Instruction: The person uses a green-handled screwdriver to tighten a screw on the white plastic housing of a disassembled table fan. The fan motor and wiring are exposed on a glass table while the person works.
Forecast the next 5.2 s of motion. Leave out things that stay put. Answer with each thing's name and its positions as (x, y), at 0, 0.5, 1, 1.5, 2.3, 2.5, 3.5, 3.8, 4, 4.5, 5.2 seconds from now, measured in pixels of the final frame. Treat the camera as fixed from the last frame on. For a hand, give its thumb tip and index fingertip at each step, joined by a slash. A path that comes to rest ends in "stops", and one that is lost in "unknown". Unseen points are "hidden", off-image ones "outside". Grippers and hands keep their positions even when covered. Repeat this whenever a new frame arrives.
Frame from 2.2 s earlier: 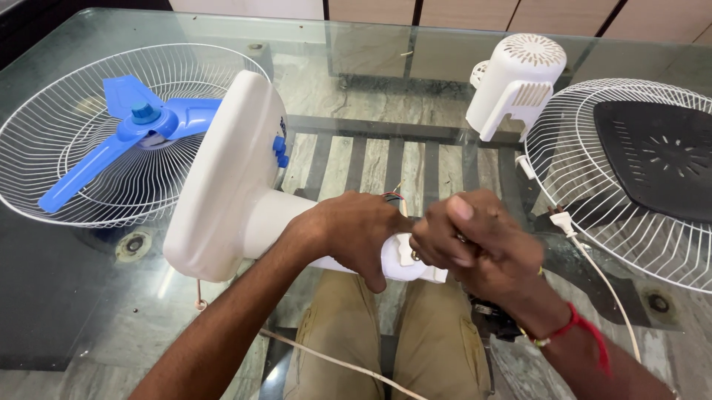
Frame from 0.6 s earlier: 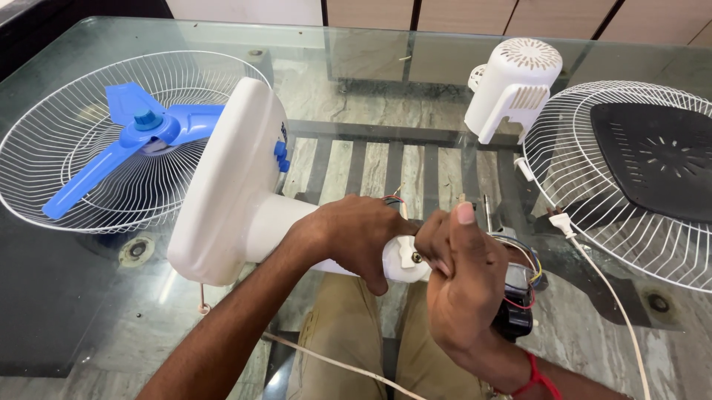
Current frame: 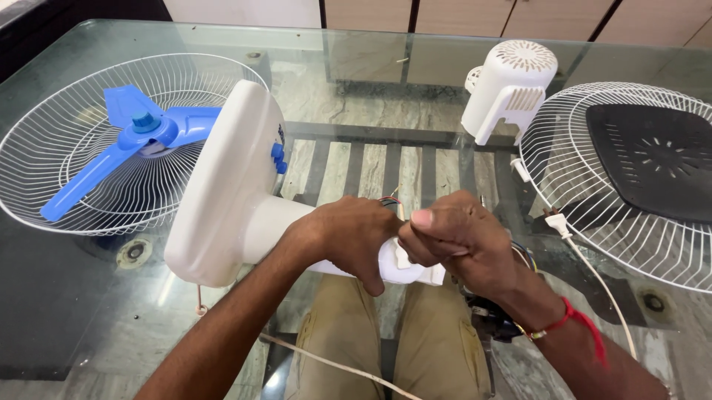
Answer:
green-handled screwdriver: hidden (444, 241) (440, 239) (428, 237) (446, 246) (447, 240) (443, 256) (433, 255) (432, 249) (440, 247) (441, 244)
left hand: (368, 287)/(373, 260) (373, 288)/(391, 256) (373, 288)/(401, 248) (365, 289)/(408, 237) (430, 275)/(472, 165) (416, 271)/(463, 177) (424, 273)/(447, 201) (427, 276)/(455, 201) (429, 276)/(469, 185) (428, 273)/(473, 179) (418, 295)/(464, 194)
right hand: (424, 206)/(464, 247) (401, 243)/(443, 229) (421, 260)/(425, 237) (427, 260)/(438, 208) (445, 256)/(454, 231) (443, 255)/(456, 225) (441, 275)/(445, 269) (440, 286)/(441, 264) (434, 271)/(443, 241) (465, 245)/(436, 227) (458, 256)/(455, 230)

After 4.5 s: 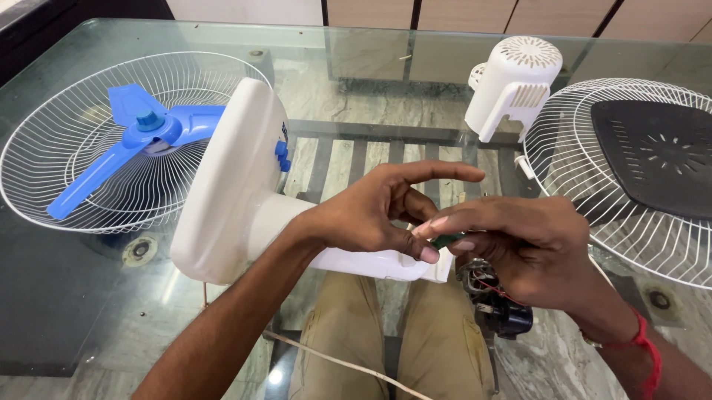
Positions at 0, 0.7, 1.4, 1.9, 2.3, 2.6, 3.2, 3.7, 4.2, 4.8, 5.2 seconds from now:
green-handled screwdriver: (444, 240) (445, 237) (450, 224) (450, 226) (449, 225) (452, 223) hidden hidden (450, 257) (433, 274) (436, 274)
left hand: (431, 266)/(477, 172) (422, 288)/(468, 187) (420, 272)/(416, 244) (414, 272)/(411, 250) (413, 273)/(408, 248) (416, 274)/(408, 247) (404, 286)/(417, 234) (407, 287)/(416, 235) (405, 284)/(411, 235) (404, 284)/(407, 235) (405, 287)/(405, 243)
right hand: (469, 238)/(440, 219) (462, 249)/(459, 223) (469, 229)/(464, 202) (453, 242)/(450, 210) (451, 240)/(444, 206) (455, 239)/(446, 203) (481, 221)/(465, 202) (427, 268)/(430, 247) (425, 262)/(430, 248) (414, 272)/(425, 229) (418, 266)/(438, 225)

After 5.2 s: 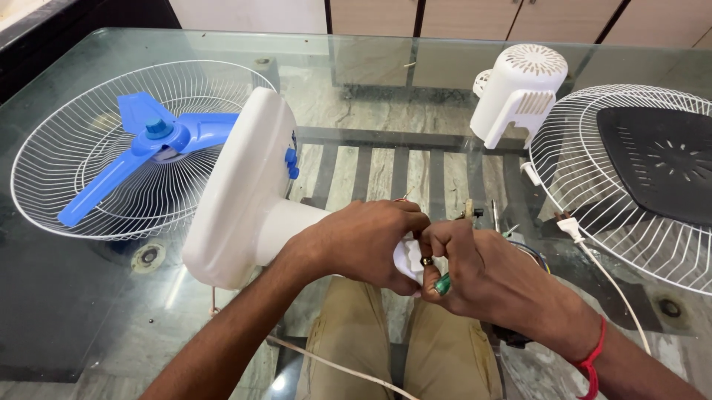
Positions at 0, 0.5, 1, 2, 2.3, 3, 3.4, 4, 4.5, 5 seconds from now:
green-handled screwdriver: (444, 284) (452, 278) (470, 278) (605, 189) (561, 212) (601, 189) (579, 180) (562, 194) (581, 181) (565, 162)
long metal screw: (426, 261) (429, 259) (434, 261) (514, 171) (479, 190) (532, 163) (536, 171) (536, 190) (541, 194) (542, 196)
left hand: (413, 297)/(412, 253) (412, 296)/(418, 249) (413, 298)/(420, 247) (484, 179)/(488, 160) (467, 168)/(468, 156) (419, 263)/(423, 199) (387, 288)/(400, 245) (388, 289)/(403, 244) (389, 288)/(407, 244) (385, 287)/(403, 240)
right hand: (425, 276)/(445, 235) (428, 274)/(438, 223) (439, 271)/(448, 233) (539, 179)/(614, 134) (501, 204)/(521, 170) (571, 189)/(548, 172) (552, 185)/(544, 175) (554, 205)/(539, 197) (553, 195)/(555, 179) (550, 189)/(529, 143)

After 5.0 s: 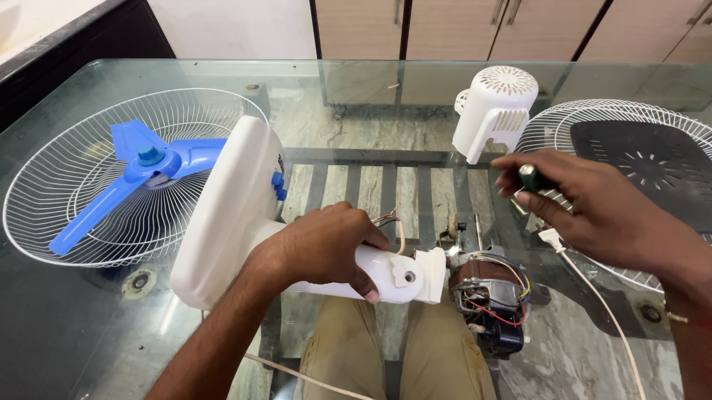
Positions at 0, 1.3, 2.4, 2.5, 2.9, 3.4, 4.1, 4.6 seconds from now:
green-handled screwdriver: (531, 179) (535, 246) (522, 255) stops
left hand: (369, 305)/(386, 257) (368, 309)/(386, 259) (365, 309)/(383, 263) (366, 309)/(384, 262) (370, 312)/(378, 266) (368, 309)/(373, 266) (360, 329)/(372, 270) (358, 333)/(370, 269)
right hand: (520, 204)/(497, 161) (540, 260)/(533, 223) (496, 252)/(508, 217) (472, 268)/(482, 238) (395, 299)/(402, 261) (387, 298)/(404, 268) (387, 297)/(404, 269) (400, 293)/(385, 271)

